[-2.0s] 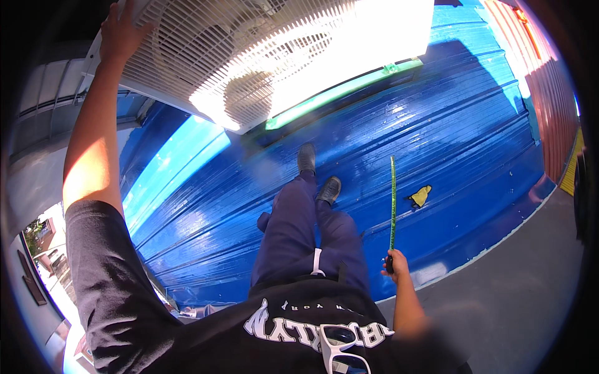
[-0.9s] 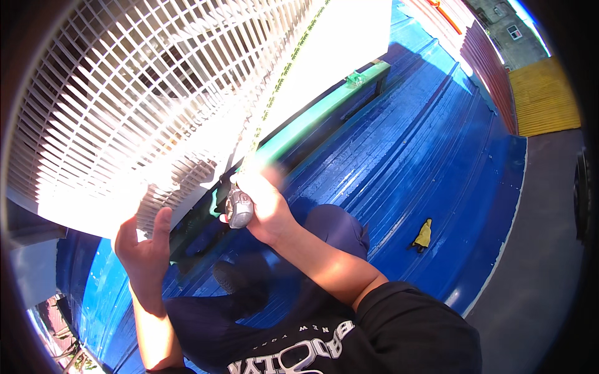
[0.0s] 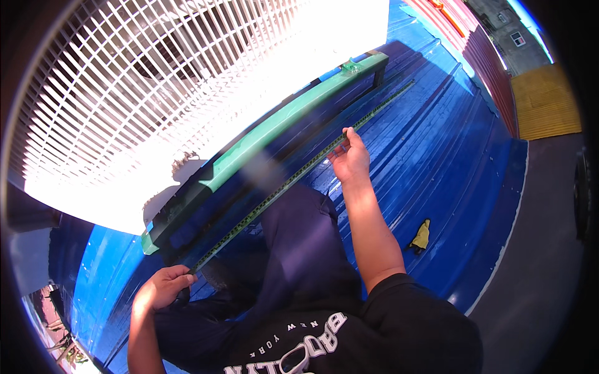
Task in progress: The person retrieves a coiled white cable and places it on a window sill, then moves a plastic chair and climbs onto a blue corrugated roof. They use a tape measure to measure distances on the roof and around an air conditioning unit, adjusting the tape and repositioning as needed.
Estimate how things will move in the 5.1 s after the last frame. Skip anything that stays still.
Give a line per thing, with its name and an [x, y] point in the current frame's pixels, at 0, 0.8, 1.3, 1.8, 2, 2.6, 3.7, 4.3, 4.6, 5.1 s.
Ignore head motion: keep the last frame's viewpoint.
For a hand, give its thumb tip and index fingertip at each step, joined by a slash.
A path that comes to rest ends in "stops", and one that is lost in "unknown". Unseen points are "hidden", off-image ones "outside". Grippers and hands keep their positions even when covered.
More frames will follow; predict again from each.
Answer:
tape measure with green blade: [181, 295] [157, 298] [175, 289] [181, 287] [182, 287] [180, 288] [182, 287] [188, 286] stops
left hand: [192, 278]/[195, 280] [161, 277]/[161, 286] [174, 268]/[174, 276] [177, 267]/[178, 277] [177, 267]/[178, 276] [177, 267]/[177, 276] [177, 270]/[177, 274] [181, 265]/[181, 275] stops
right hand: [350, 129]/[345, 130] [355, 104]/[352, 108] [362, 96]/[360, 99] [363, 97]/[363, 100] [365, 97]/[363, 100] [359, 101]/[359, 103] [361, 97]/[353, 94] stops

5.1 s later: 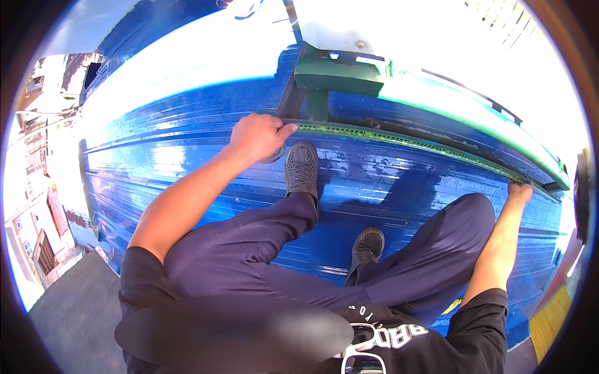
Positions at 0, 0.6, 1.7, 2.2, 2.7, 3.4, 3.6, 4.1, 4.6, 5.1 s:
tape measure with green blade: [272, 154] [273, 153] [277, 191] [297, 195] [297, 198] [260, 162] [264, 163] [253, 174] hidden hidden
dark metal angle bar: [291, 95] [291, 95] [291, 95] [291, 95] [291, 95] [291, 95] [291, 95] [291, 95] [267, 70] [281, 69]
left hand: [295, 127]/[273, 139] [293, 127]/[276, 136] [296, 188]/[303, 174] [324, 196]/[340, 180] [330, 193]/[343, 177] [266, 177]/[257, 172] [276, 179]/[267, 171] [248, 105]/[244, 109] [311, 81]/[312, 83] [323, 84]/[326, 87]
right hand: [530, 178]/[527, 168] [531, 185]/[529, 175] [535, 204]/[531, 200] [500, 215]/[498, 209] [397, 184]/[393, 170] [414, 148]/[417, 126] stops

